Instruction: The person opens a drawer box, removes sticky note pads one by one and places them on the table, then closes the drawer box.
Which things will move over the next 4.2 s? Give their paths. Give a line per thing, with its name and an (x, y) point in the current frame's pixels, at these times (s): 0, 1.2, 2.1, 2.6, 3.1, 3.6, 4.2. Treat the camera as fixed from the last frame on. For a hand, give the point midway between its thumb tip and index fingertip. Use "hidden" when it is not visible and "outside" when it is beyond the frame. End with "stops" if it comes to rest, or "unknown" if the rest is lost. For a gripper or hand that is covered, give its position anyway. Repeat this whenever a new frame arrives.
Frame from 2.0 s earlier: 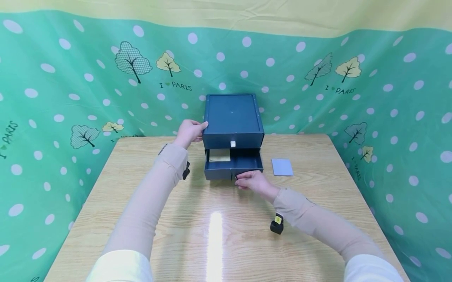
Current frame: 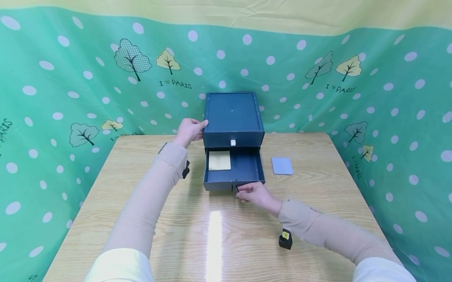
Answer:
right hand: (236, 194) (235, 198) (237, 203) (237, 203) (237, 211) (235, 216) (234, 201)

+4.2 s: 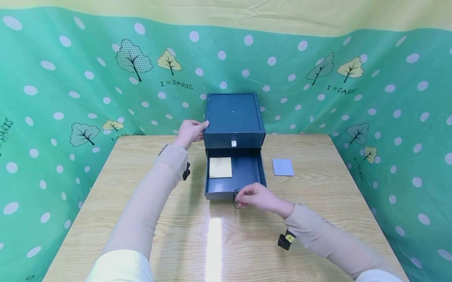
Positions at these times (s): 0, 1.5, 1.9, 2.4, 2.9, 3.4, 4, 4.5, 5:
right hand: (234, 202) (226, 170) (229, 164) (227, 165) (224, 166) (224, 164) (224, 168) stops

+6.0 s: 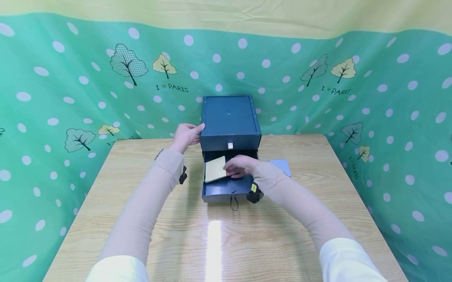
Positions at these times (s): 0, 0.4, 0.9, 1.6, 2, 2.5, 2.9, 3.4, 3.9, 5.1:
yellow sticky note pad: (215, 169) (216, 168) (218, 170) (224, 166) (226, 167) (229, 162) (236, 160) (240, 161) (247, 161) (268, 164)
right hand: (221, 170) (223, 169) (226, 171) (232, 168) (235, 169) (239, 166) (245, 164) (250, 165) (257, 165) (275, 170)

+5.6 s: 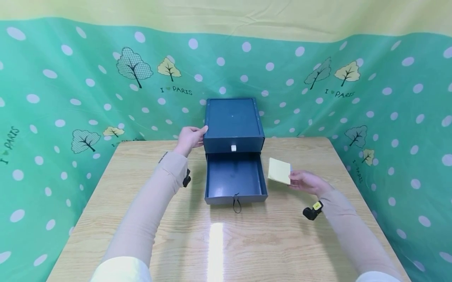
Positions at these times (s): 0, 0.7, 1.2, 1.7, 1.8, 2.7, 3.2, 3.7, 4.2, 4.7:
yellow sticky note pad: (279, 171) (286, 181) (286, 186) (287, 188) (287, 188) (288, 189) (287, 189) (286, 190) stops
right hand: (285, 178) (291, 187) (293, 191) (296, 193) stops

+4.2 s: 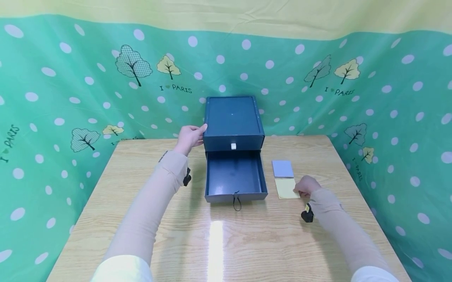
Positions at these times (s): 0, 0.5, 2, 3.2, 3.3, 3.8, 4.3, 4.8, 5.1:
right hand: (296, 195) (296, 194) (287, 180) (262, 174) (262, 174) (254, 176) (248, 187) (245, 201) (245, 206)

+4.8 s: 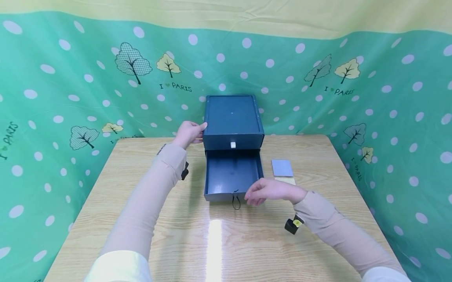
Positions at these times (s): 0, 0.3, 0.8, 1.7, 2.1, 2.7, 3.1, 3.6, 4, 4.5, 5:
right hand: (245, 200) (244, 205) (242, 214) (238, 213) (237, 209) (236, 208) (235, 208) (235, 207) (234, 207) (234, 202) (233, 197)

